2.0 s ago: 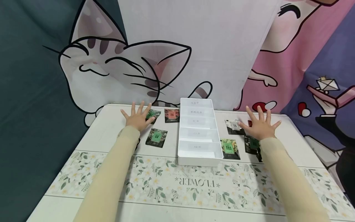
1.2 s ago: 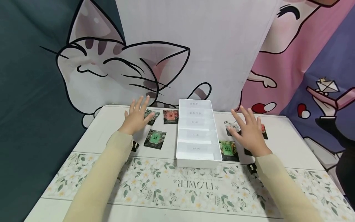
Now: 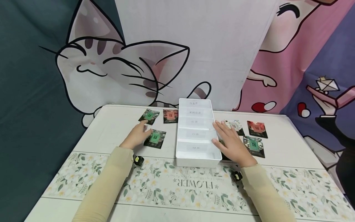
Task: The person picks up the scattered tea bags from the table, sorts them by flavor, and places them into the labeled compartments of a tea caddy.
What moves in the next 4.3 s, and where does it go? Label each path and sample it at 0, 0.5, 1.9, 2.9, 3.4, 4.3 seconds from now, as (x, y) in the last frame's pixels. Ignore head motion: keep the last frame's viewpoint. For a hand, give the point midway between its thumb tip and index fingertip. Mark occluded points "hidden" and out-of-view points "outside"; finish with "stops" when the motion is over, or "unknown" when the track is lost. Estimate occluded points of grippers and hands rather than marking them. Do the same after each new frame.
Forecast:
green tea bag: (155, 139) (155, 139) (156, 137) (159, 138) (163, 134) (165, 130)
left hand: (148, 125) (153, 130) (155, 128) (155, 132) (158, 129) (160, 122)

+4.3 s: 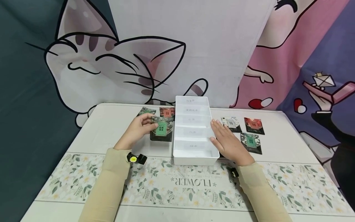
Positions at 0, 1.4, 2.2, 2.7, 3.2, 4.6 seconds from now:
green tea bag: (161, 129) (180, 130) (186, 134) (190, 137) (192, 140) (191, 146)
left hand: (156, 121) (175, 123) (181, 129) (186, 132) (188, 137) (187, 140)

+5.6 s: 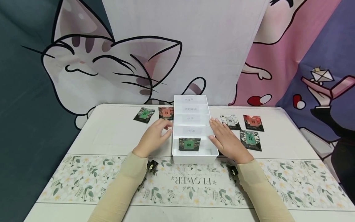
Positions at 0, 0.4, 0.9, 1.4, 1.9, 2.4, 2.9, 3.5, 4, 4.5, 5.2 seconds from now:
left hand: (171, 128) (162, 125) (152, 120) (147, 116) (143, 112) (139, 111) (142, 112) (141, 113) (139, 113) (136, 112) (136, 115)

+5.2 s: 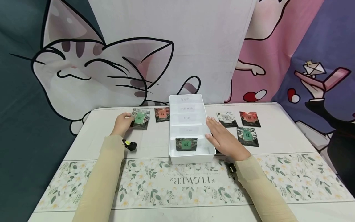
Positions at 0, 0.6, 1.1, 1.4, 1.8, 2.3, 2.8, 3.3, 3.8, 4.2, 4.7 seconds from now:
green tea bag: (140, 118) (143, 116) (146, 114) (150, 114) (154, 113) (160, 116) (167, 120) (172, 123) (175, 127) (179, 132) (184, 137)
left hand: (132, 117) (135, 116) (138, 115) (142, 115) (146, 115) (152, 117) (159, 121) (162, 118) (165, 120) (169, 124) (175, 131)

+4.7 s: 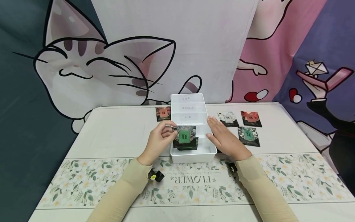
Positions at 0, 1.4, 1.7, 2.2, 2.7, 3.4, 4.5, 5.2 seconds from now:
green tea bag: (185, 136) (185, 141) (184, 143) stops
left hand: (176, 130) (177, 136) (178, 138) (177, 137) (176, 135) (168, 129) (153, 117) (151, 109)

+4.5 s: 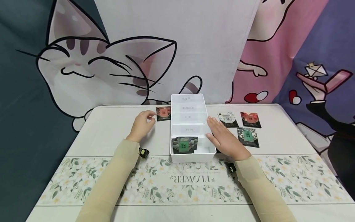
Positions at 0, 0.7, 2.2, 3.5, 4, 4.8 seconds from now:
red tea bag: (164, 113) (164, 113) (163, 114) (160, 115) (159, 112) (159, 107)
left hand: (153, 117) (151, 109) (157, 110) (153, 109) (152, 107) (153, 101)

